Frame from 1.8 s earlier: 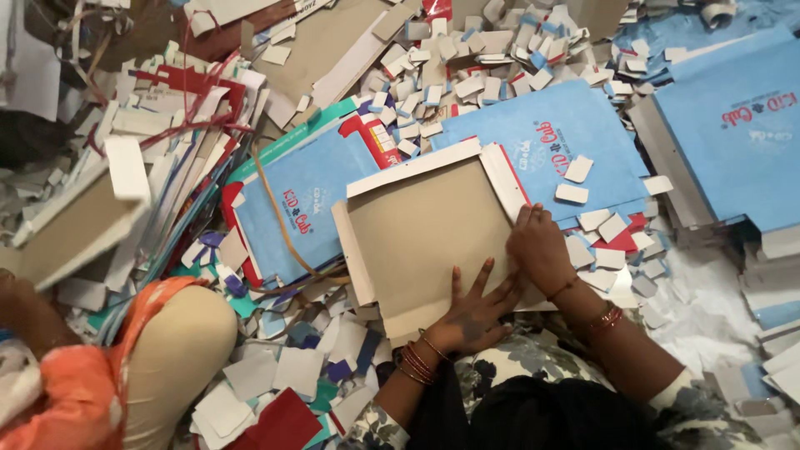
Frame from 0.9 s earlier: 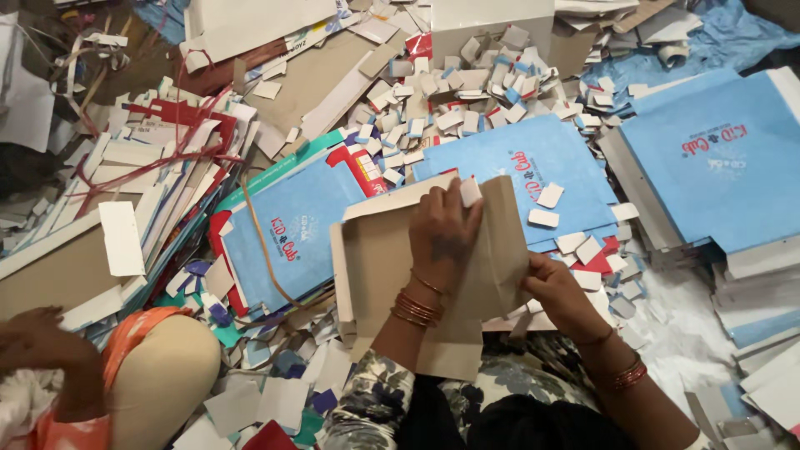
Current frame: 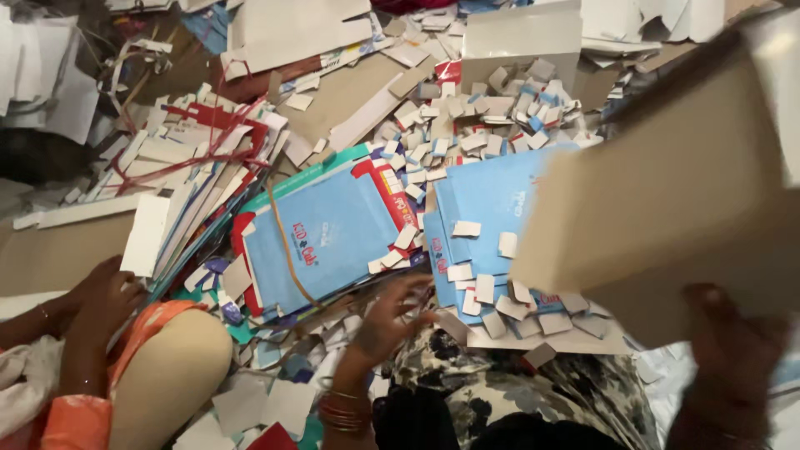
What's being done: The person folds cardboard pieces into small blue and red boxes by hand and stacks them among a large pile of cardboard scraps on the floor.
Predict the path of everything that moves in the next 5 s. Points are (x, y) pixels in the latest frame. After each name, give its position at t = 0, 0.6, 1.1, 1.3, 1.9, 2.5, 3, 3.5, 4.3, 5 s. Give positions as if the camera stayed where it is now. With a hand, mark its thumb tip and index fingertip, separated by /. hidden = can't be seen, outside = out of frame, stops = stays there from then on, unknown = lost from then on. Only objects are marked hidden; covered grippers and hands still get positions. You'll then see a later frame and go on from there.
blue and red cardboard box blank with baby picture: (669, 200) (487, 269) (472, 257) (472, 248) (422, 259) (718, 169) (767, 213) (748, 209) (726, 198) (726, 198)
blue Kid Cub cardboard box blank: (319, 235) (319, 235) (319, 235) (319, 235) (319, 235) (319, 235) (319, 235) (319, 235) (320, 235) (315, 144)
left hand: (430, 318)/(427, 283) (397, 308)/(424, 289) (367, 299)/(370, 265) (369, 289)/(346, 256) (386, 281)/(378, 264) (517, 259)/(503, 225) (435, 261)/(436, 246) (392, 258)/(384, 246) (391, 273)/(351, 243) (308, 224)/(294, 228)
right hand: (691, 276)/(712, 260) (557, 389)/(492, 359) (564, 263)/(537, 249) (591, 265)/(543, 266) (591, 290)/(586, 252) outside outside (683, 223)/(719, 207) (685, 270)/(685, 263) unknown

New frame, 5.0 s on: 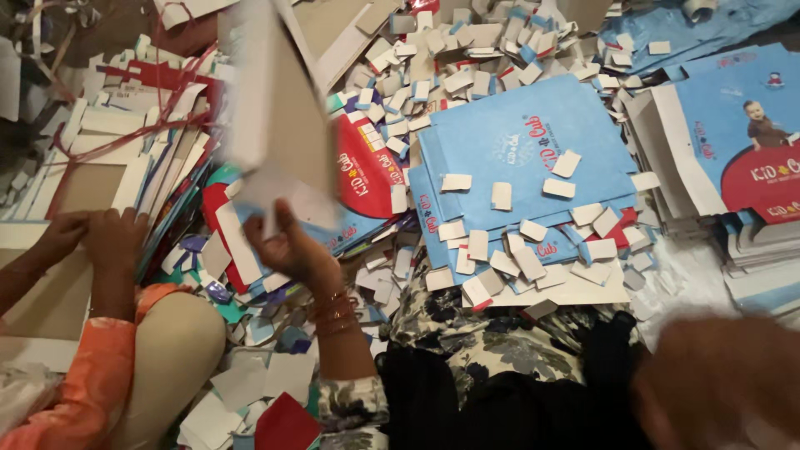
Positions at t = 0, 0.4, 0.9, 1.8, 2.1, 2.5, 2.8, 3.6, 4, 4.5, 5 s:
blue Kid Cub cardboard box blank: (278, 106) (419, 138) (456, 161) (539, 155) (569, 119) (449, 148) (428, 170) (269, 171) (304, 182) (310, 193) (356, 191)
left hand: (283, 200)/(268, 205) (323, 222)/(324, 205) (384, 226)/(395, 212) (447, 250)/(466, 223) (438, 248)/(417, 208) (431, 250)/(434, 245) (432, 280)/(446, 279) (278, 254)/(272, 230) (291, 249)/(281, 225) (294, 256)/(292, 238) (304, 251)/(305, 229)

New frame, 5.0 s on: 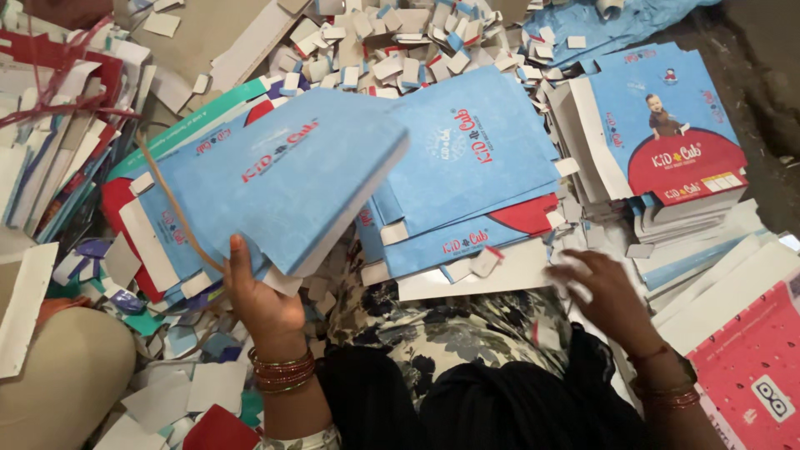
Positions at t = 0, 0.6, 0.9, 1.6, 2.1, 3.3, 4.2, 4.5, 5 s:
blue Kid Cub cardboard box blank: (294, 175) (418, 159) (460, 148) (389, 231) (298, 192) (456, 205) (406, 241) (419, 236) (362, 203)
left hand: (235, 244)/(237, 219) (351, 245)/(361, 235) (459, 281)/(452, 273) (447, 273)/(449, 282) (336, 295)/(340, 282) (327, 278)/(321, 245) (357, 359)/(350, 260) (335, 368)/(305, 301) (225, 256)/(190, 258)
right hand: (558, 293)/(546, 270) (507, 292)/(509, 262) (466, 290)/(463, 283) (476, 309)/(478, 301) (531, 224)/(540, 184) (578, 204)/(584, 193) (485, 181)/(485, 165) (485, 167)/(508, 133) (529, 252)/(480, 212)

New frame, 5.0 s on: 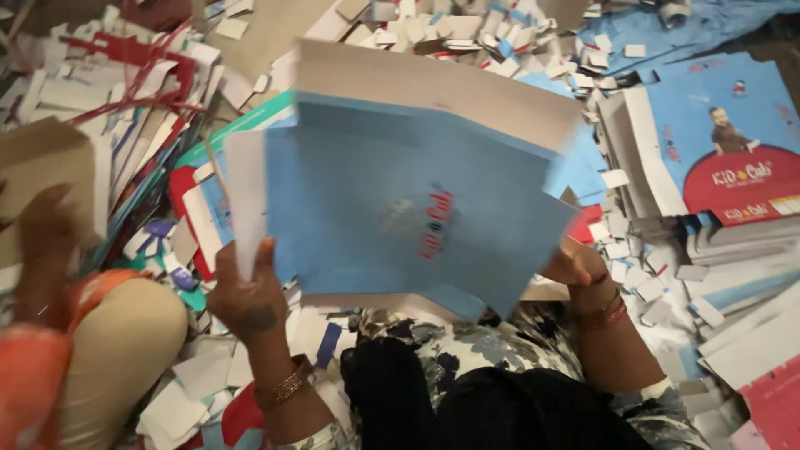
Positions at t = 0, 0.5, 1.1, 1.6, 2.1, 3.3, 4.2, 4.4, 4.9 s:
blue Kid Cub cardboard box blank: (406, 200) (399, 173) (423, 178) outside (730, 145) (708, 140) stops
blue Kid Cub cardboard box blank: (575, 156) (575, 156) (575, 156) (575, 156) (575, 156) (426, 167) (433, 181) (432, 182) (397, 183)
left hand: (272, 239)/(241, 238) (238, 292)/(250, 247) (301, 267)/(305, 231) (354, 246)/(349, 227) (362, 253)/(352, 233) (447, 246)/(462, 222) (450, 267)/(466, 246) (449, 268)/(466, 247) (449, 249)/(456, 228)
right hand: (568, 264)/(519, 220) (522, 231)/(525, 206) (559, 237)/(562, 220) outside (771, 221)/outside (485, 261)/(491, 231) (468, 264)/(488, 288) (464, 268)/(471, 292) (433, 336)/(431, 328)

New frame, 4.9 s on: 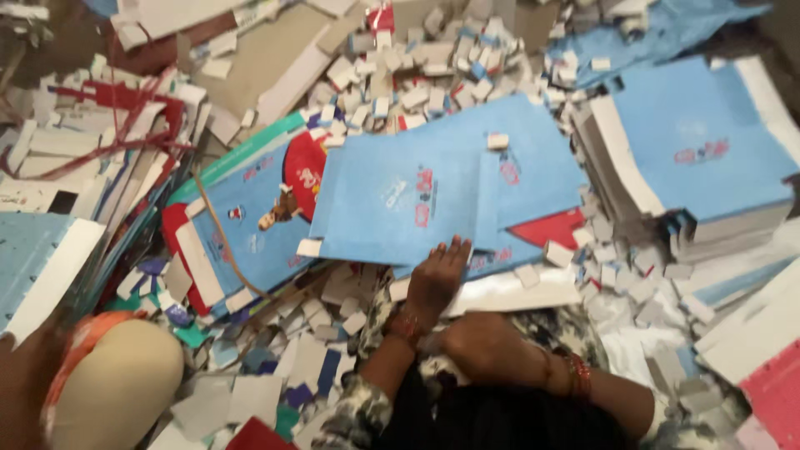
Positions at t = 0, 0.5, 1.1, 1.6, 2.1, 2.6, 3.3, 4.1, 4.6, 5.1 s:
blue Kid Cub cardboard box blank: (402, 200) (395, 200) (370, 239) (301, 191) (464, 168) (356, 216) (398, 206) (405, 217) (323, 211) (330, 243)
left hand: (459, 260)/(464, 239) (364, 281)/(389, 272) (456, 254)/(463, 232) (488, 307)/(490, 301) (453, 263)/(454, 262) (432, 249)/(436, 265) (315, 247)/(292, 222) (443, 274)/(443, 280) (398, 264)/(410, 274) (420, 309)/(449, 317)
right hand: (451, 349)/(449, 341) (499, 237)/(513, 190) (475, 283)/(461, 265) (578, 265)/(545, 255) (484, 257)/(476, 266) (466, 313)/(453, 293) (514, 229)/(489, 224) (450, 300)/(444, 294) (527, 300)/(524, 293) (466, 253)/(468, 270)

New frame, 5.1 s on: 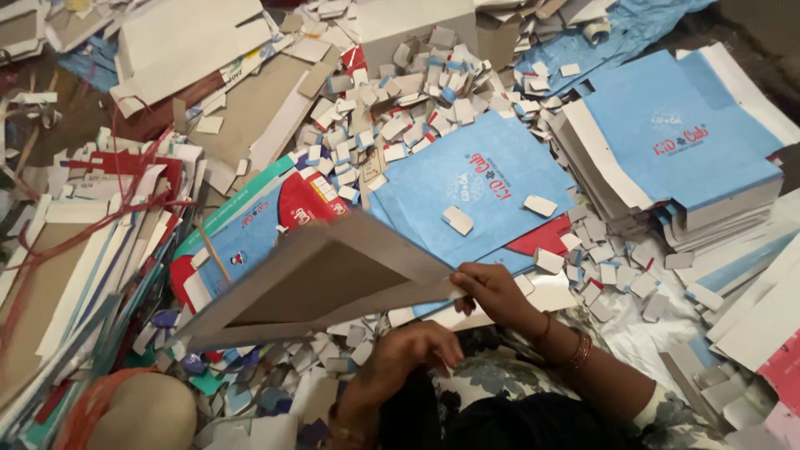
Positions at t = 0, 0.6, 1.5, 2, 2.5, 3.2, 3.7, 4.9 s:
blue Kid Cub cardboard box blank: (322, 281) (366, 230) (276, 251) (324, 182) (402, 252) (408, 190) (512, 208) (436, 289)
left hand: (409, 339)/(442, 343) (435, 288)/(436, 286) (419, 310)/(416, 301) (312, 295)/(303, 272) (301, 294)/(338, 270) (340, 285)/(336, 276) (375, 290)/(370, 274) (302, 331)/(300, 300)
right hand: (455, 276)/(460, 293) (444, 306)/(438, 308) (403, 331)/(389, 275) (490, 312)/(482, 278) (508, 251)/(502, 208) (586, 266)/(532, 248) (585, 257)/(538, 223) (566, 268)/(561, 265)

